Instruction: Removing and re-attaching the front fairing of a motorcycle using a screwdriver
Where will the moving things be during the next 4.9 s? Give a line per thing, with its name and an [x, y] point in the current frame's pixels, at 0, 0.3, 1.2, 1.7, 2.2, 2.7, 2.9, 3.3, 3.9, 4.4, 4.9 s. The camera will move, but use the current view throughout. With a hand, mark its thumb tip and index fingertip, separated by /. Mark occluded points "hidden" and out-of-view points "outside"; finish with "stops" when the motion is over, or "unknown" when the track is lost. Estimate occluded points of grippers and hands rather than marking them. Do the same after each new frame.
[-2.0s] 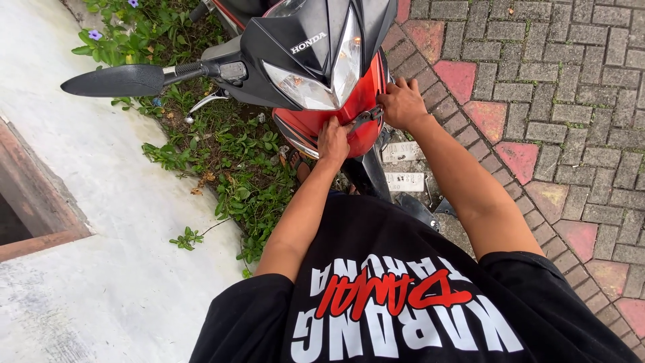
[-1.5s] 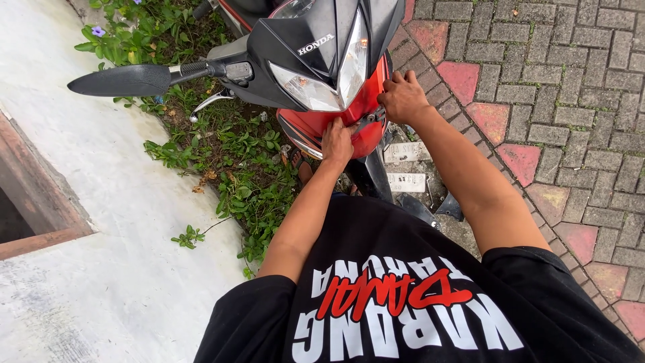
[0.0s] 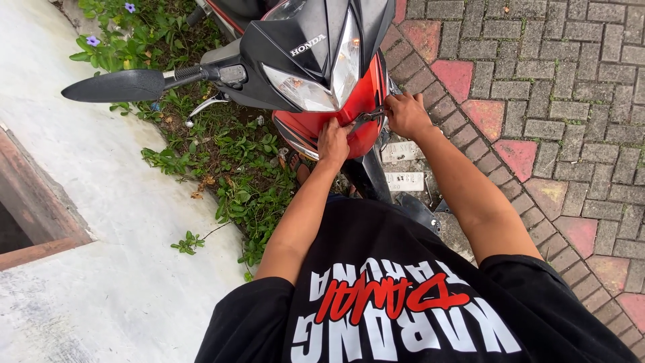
small silver wrench: [376, 114] [375, 114] [373, 124] [376, 114] [376, 112] [375, 114] [371, 126] [360, 136] [376, 113] stops
right hand: [385, 113]/[389, 109] [383, 112]/[388, 107] [381, 130]/[385, 129] [385, 114]/[389, 110] [382, 106]/[384, 102] [386, 113]/[389, 111] [376, 136]/[377, 137] [365, 144]/[368, 145] [383, 108]/[388, 104] [388, 112]/[390, 108] [385, 118]/[389, 113]

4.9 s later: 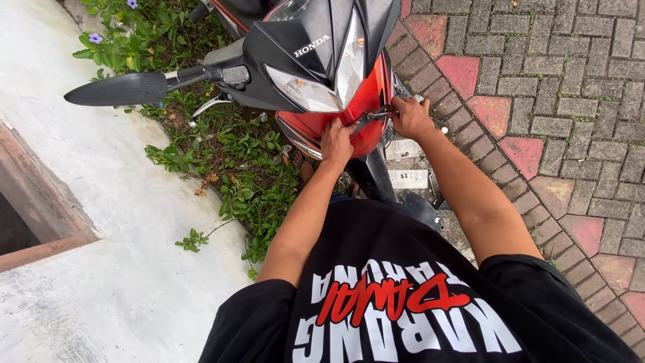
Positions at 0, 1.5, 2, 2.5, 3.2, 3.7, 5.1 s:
small silver wrench: [380, 115] [379, 110] [378, 109] [376, 108] [379, 114] [364, 130] [378, 107]
right hand: [389, 116]/[393, 111] [388, 106]/[392, 102] [386, 99]/[388, 100] [382, 98]/[384, 100] [390, 116]/[392, 115] [365, 139]/[365, 142] [382, 99]/[384, 97]

